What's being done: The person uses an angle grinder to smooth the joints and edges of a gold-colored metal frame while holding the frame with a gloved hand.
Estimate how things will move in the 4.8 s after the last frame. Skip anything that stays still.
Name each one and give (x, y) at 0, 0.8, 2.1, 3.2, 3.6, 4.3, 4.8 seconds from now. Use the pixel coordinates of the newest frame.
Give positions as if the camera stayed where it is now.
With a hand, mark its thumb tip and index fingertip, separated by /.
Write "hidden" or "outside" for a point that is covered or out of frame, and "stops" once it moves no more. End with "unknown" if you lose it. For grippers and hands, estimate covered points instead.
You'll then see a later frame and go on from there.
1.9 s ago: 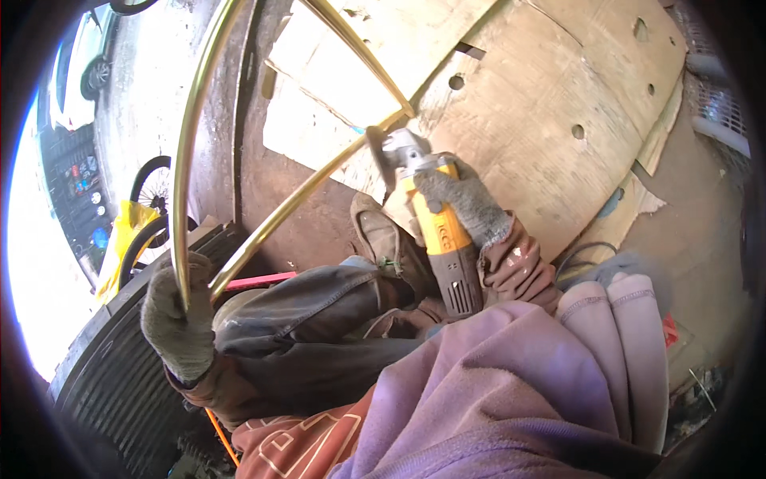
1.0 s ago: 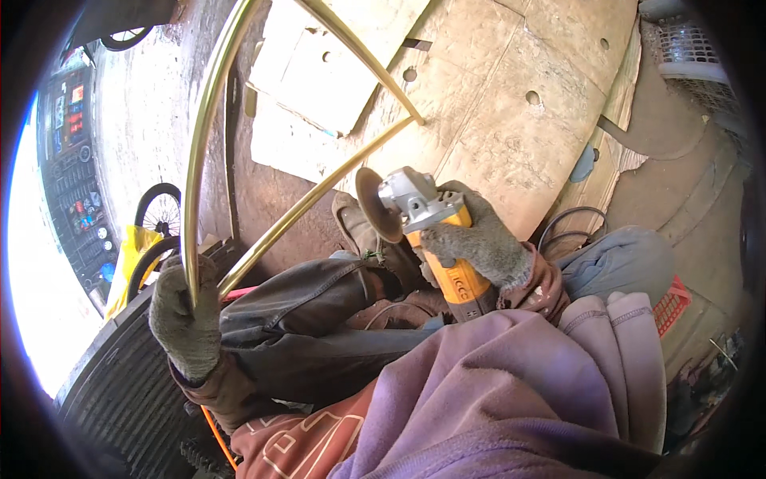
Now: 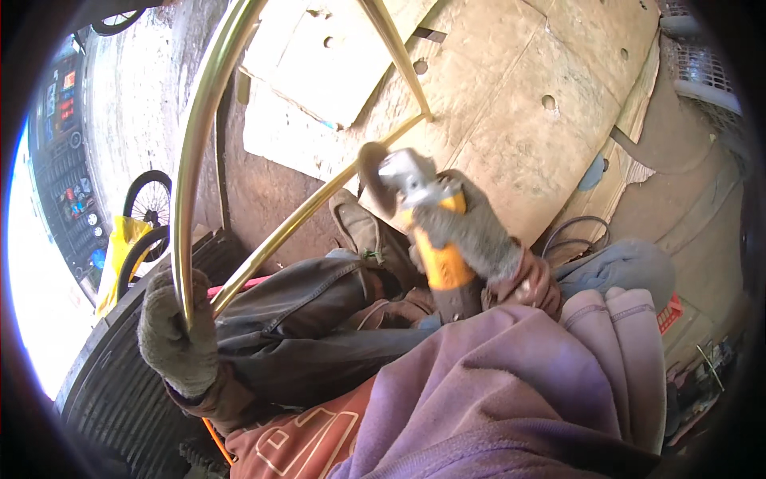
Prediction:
gold metal tube frame: (326, 192) (326, 192) (318, 182) (286, 217) (264, 271) (289, 265) (349, 219)
yellow angle grinder: (436, 237) (454, 211) (426, 232) (435, 223) (381, 306) (393, 325) (432, 306)
left hand: (200, 298)/(192, 308) (198, 295)/(191, 297) (186, 275)/(181, 272) (197, 282)/(206, 284) (200, 302)/(208, 292) (240, 310)/(232, 306) (259, 325)/(245, 321)
right hand: (412, 213)/(421, 194) (434, 170)/(437, 171) (405, 195)/(414, 179) (409, 183)/(407, 180) (356, 286)/(361, 257) (361, 297)/(368, 272) (399, 268)/(404, 249)

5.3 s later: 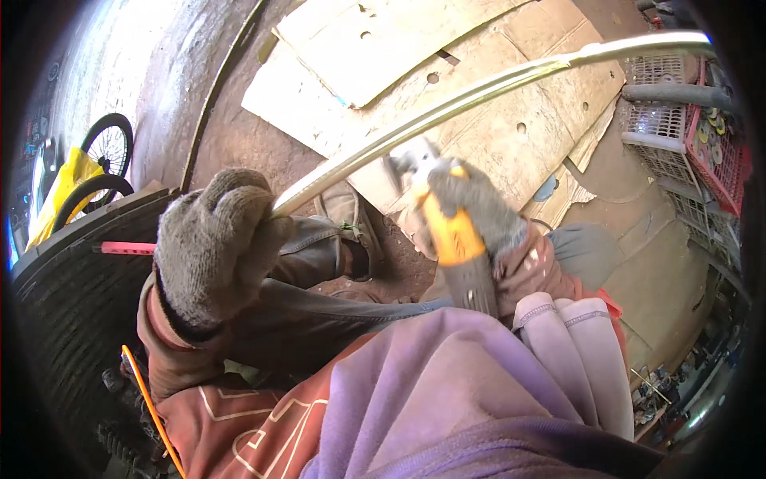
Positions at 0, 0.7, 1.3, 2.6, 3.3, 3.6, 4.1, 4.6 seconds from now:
gold metal tube frame: (407, 131) (371, 141) (347, 150) (388, 136) (407, 118) (411, 115) (421, 107) (362, 149)
yellow angle grinder: (449, 225) (410, 240) (434, 217) (449, 225) (479, 192) (457, 212) (460, 204) (471, 191)
left hand: (267, 228)/(263, 209) (256, 190)/(249, 186) (249, 172)/(245, 175) (275, 218)/(266, 206) (270, 217)/(261, 200) (270, 223)/(259, 207) (265, 219)/(256, 201) (264, 202)/(256, 200)
right hand: (432, 178)/(425, 183) (398, 202)/(402, 186) (421, 180)/(417, 178) (410, 193)/(409, 190) (444, 144)/(447, 153) (425, 173)/(418, 165) (435, 164)/(434, 160) (451, 143)/(446, 156)

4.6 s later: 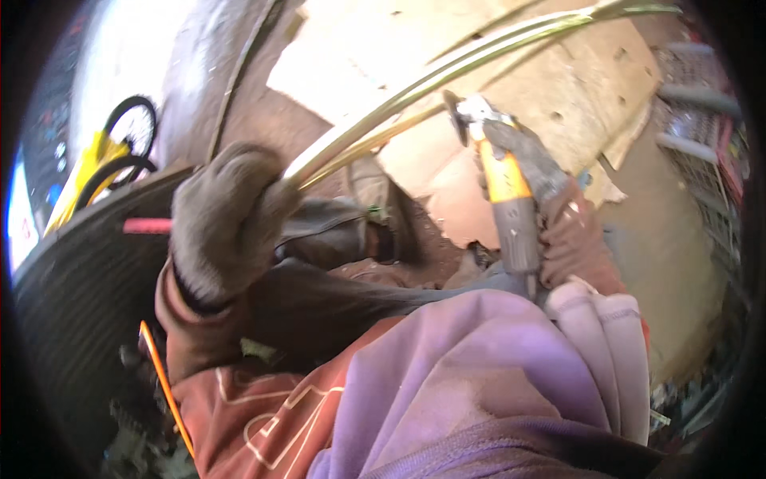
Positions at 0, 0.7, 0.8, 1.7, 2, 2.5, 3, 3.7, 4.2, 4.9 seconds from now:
gold metal tube frame: (389, 133) (367, 156) (354, 157) (372, 147) (380, 145) (338, 159) (367, 127) (356, 133) (368, 123) (367, 111)
yellow angle grinder: (503, 180) (471, 224) (450, 239) (433, 261) (433, 263) (435, 251) (407, 270) (432, 245) (409, 283) (440, 203)
left hand: (284, 187)/(275, 184) (299, 156)/(302, 146) (293, 144)/(290, 144) (283, 136)/(284, 144) (314, 180)/(290, 132) (277, 142)/(288, 134) (279, 127)/(278, 138) (278, 147)/(279, 140) (252, 100)/(263, 127) (232, 100)/(244, 127)
right hand: (483, 128)/(477, 142) (446, 175)/(445, 168) (427, 196)/(429, 182) (406, 234)/(415, 204) (410, 232)/(414, 205) (413, 216)/(412, 197) (397, 235)/(391, 201) (430, 200)/(409, 184) (402, 246)/(392, 213) (442, 154)/(422, 148)

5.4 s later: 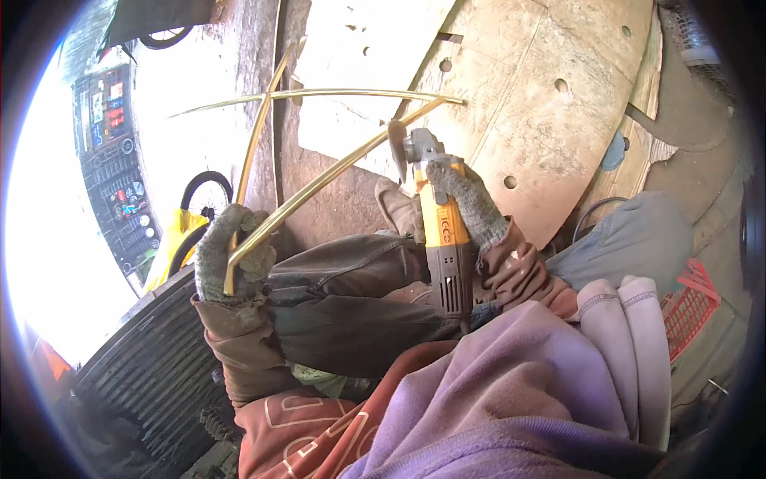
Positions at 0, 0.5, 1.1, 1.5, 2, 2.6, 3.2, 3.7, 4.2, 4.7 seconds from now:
gold metal tube frame: (341, 165) (340, 163) (343, 162) (344, 162) (350, 152) (347, 152) (352, 148) (348, 150) (338, 157) (321, 149)
yellow angle grinder: (443, 219) (421, 237) (445, 212) (440, 213) (459, 193) (436, 220) (468, 180) (463, 186) (434, 217) (393, 263)
left hand: (231, 211)/(247, 225) (226, 205)/(243, 220) (227, 206)/(239, 216) (226, 198)/(242, 210) (227, 199)/(242, 212) (230, 198)/(238, 201) (219, 191)/(232, 197) (219, 194)/(232, 201) (222, 188)/(240, 192) (212, 185)/(237, 141)
right hand: (425, 178)/(418, 179) (405, 194)/(402, 186) (429, 166)/(423, 162) (436, 161)/(430, 162) (445, 146)/(438, 152) (422, 176)/(421, 168) (459, 133)/(449, 138) (456, 134)/(448, 139) (421, 169)/(412, 160) (374, 238)/(373, 195)

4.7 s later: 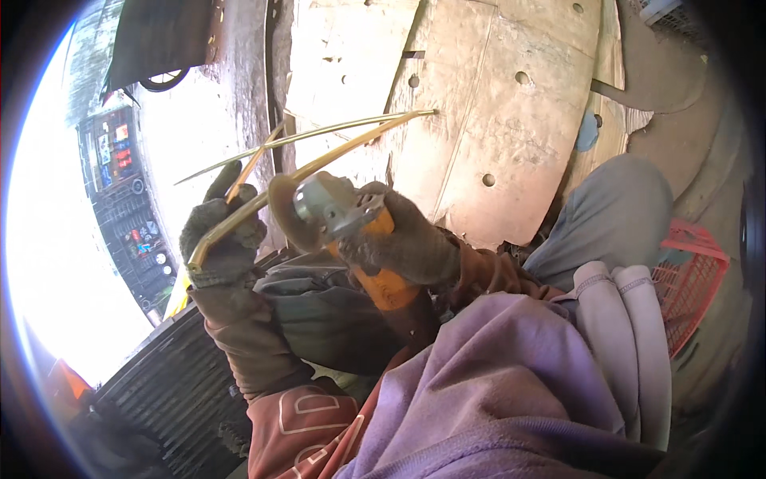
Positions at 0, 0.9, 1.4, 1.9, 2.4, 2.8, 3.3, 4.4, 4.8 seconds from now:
gold metal tube frame: (306, 170) (303, 158) (311, 155) (314, 152) (313, 154) (301, 164) (278, 174) (285, 198) (309, 178)
yellow angle grinder: (373, 261) (411, 216) (405, 218) (432, 189) (416, 216) (438, 185) (355, 265) (369, 283) (370, 277)
left hand: (216, 206)/(236, 169) (205, 186)/(224, 156) (202, 188)/(219, 163) (201, 181)/(217, 164) (200, 185)/(215, 174) (205, 176)/(217, 177) (220, 174)/(236, 154) (236, 197)/(246, 174) (238, 194)/(242, 174)
right hand: (353, 240)/(351, 203) (412, 167)/(400, 169) (409, 170)/(394, 172) (424, 154)/(408, 160) (429, 152)/(411, 160) (447, 130)/(424, 147) (360, 200)/(345, 203) (347, 242)/(344, 231) (350, 237)/(349, 222)

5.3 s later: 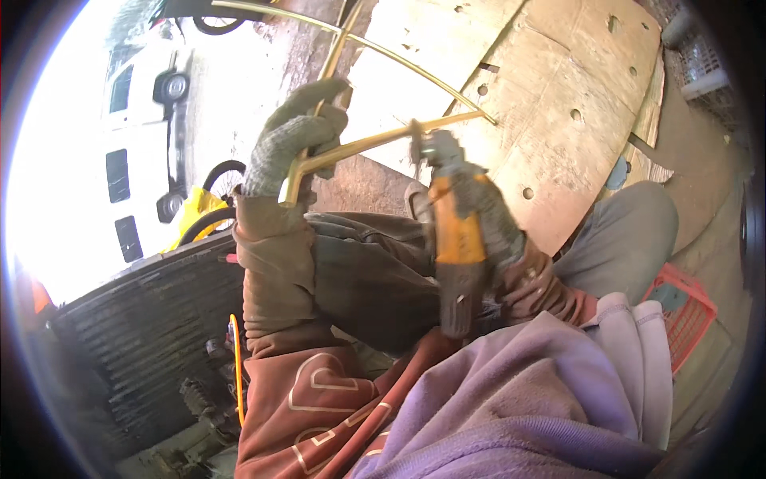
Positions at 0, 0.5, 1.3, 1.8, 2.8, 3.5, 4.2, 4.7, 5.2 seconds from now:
gold metal tube frame: (389, 137) (386, 137) (376, 147) (383, 147) (394, 144) (401, 145) (393, 151) (399, 150) (393, 152)
yellow angle grinder: (457, 229) (461, 229) (459, 247) (462, 237) (427, 265) (461, 256) (448, 264) (440, 264) (422, 273)
left hand: (322, 122)/(337, 92) (331, 110)/(339, 81) (339, 101)/(334, 74) (334, 98)/(331, 71) (328, 102)/(326, 80) (342, 101)/(338, 73) (347, 112)/(340, 75) (343, 112)/(343, 77) (332, 114)/(331, 83)
right hand: (458, 180)/(438, 177) (452, 178)/(440, 178) (445, 194)/(430, 193) (445, 184)/(432, 185) (408, 220)/(401, 206) (441, 199)/(431, 194) (429, 219)/(421, 209) (426, 220)/(416, 210) (404, 237)/(396, 216)

